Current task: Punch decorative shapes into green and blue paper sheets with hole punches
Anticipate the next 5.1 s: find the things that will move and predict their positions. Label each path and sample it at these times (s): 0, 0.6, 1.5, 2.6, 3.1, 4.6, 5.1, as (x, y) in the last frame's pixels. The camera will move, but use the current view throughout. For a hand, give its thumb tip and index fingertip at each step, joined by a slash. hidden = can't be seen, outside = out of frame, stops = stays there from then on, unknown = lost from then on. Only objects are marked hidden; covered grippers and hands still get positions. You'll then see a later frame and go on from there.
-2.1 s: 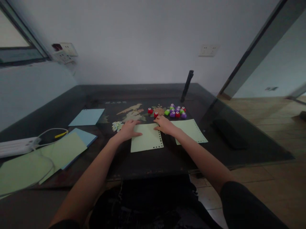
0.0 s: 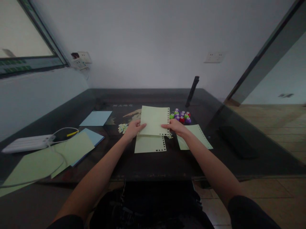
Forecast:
green paper sheet with punched border: (155, 121) (184, 111) (179, 112) (179, 110) (178, 110) (173, 111) (173, 111)
small red craft punch: (160, 119) (160, 119) (164, 125) (168, 126) (167, 126) (169, 127) (169, 128)
left hand: (147, 124)/(147, 123) (155, 121)/(156, 120) (168, 127)/(168, 124) (171, 129)/(170, 124) (170, 128)/(168, 124) (171, 127)/(169, 128) (172, 128)/(170, 128)
right hand: (161, 126)/(160, 126) (184, 119)/(185, 116) (181, 120)/(180, 117) (176, 122)/(177, 117) (175, 122)/(176, 118) (172, 124)/(173, 120) (172, 125)/(172, 120)

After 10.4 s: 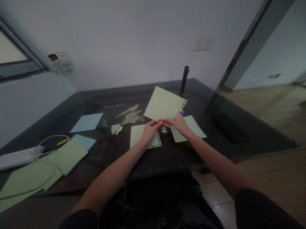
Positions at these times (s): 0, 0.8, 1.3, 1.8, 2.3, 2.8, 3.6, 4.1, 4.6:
green paper sheet with punched border: (165, 106) (165, 105) (166, 105) (166, 106) (166, 106) (168, 104) (175, 99) (168, 103) (171, 101)
left hand: (163, 122)/(163, 123) (163, 122)/(163, 122) (163, 121)/(164, 122) (163, 122)/(164, 122) (163, 122)/(164, 122) (164, 122)/(165, 121) (156, 117)/(163, 121) (159, 119)/(164, 125) (155, 117)/(161, 122)
right hand: (164, 120)/(165, 113) (164, 119)/(165, 112) (165, 120)/(165, 113) (165, 120)/(166, 110) (165, 119)/(165, 110) (167, 118)/(168, 110) (171, 113)/(173, 108) (167, 115)/(167, 114) (169, 113)/(169, 114)

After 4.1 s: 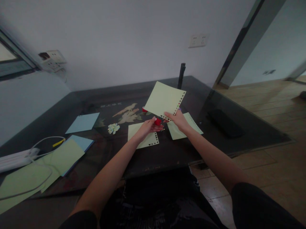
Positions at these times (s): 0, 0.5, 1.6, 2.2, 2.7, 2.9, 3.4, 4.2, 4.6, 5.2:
green paper sheet with punched border: (164, 101) (167, 99) (187, 88) (187, 88) (164, 103) (161, 109) (164, 112) (184, 123) (183, 124) (183, 125)
small red craft punch: (157, 122) (155, 120) (161, 112) (162, 110) hidden hidden hidden (161, 111) stops
left hand: (156, 117)/(161, 123) (152, 115)/(158, 121) (163, 115)/(163, 110) (162, 113)/(162, 108) (147, 107)/(150, 108) (150, 112)/(150, 113) (153, 115)/(152, 117) (167, 129)/(169, 123) (171, 133)/(172, 127) (171, 134)/(172, 128)
right hand: (164, 113)/(164, 112) (166, 111)/(166, 111) (180, 100)/(181, 101) (180, 101)/(180, 101) (168, 115)/(167, 112) (167, 119)/(165, 115) (173, 108)/(173, 109) (190, 117)/(192, 117) (189, 119)/(191, 118) (191, 120)/(193, 118)

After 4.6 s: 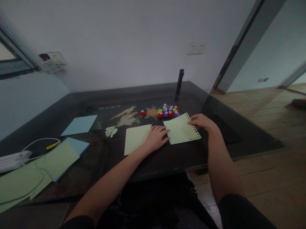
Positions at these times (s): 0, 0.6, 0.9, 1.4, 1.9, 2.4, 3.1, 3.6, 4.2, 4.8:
green paper sheet with punched border: (140, 139) (140, 139) (140, 139) (140, 139) (140, 139) (136, 140) (136, 122) (134, 119) (121, 113) (122, 115)
left hand: (169, 138)/(170, 131) (169, 138)/(170, 132) (169, 138)/(170, 132) (142, 126)/(143, 123) unknown
right hand: (187, 124)/(189, 123) (189, 125)/(191, 123) (188, 126)/(190, 124) (175, 118)/(176, 118) (149, 129)/(148, 124) (150, 129)/(149, 125) (146, 122)/(146, 121) (147, 118)/(149, 121) (146, 114)/(146, 112) (143, 115)/(145, 113)

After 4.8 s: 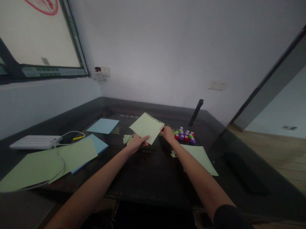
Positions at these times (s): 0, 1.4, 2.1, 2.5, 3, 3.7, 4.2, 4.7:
green paper sheet with punched border: (147, 128) (161, 137) (164, 139) stops
small red craft punch: (163, 130) (178, 147) (175, 148) stops
left hand: (151, 136)/(148, 134) (163, 150)/(163, 150) (163, 152)/(161, 160) (164, 152)/(158, 162) stops
right hand: (160, 132)/(161, 130) (178, 147)/(177, 144) (176, 150)/(177, 146) stops

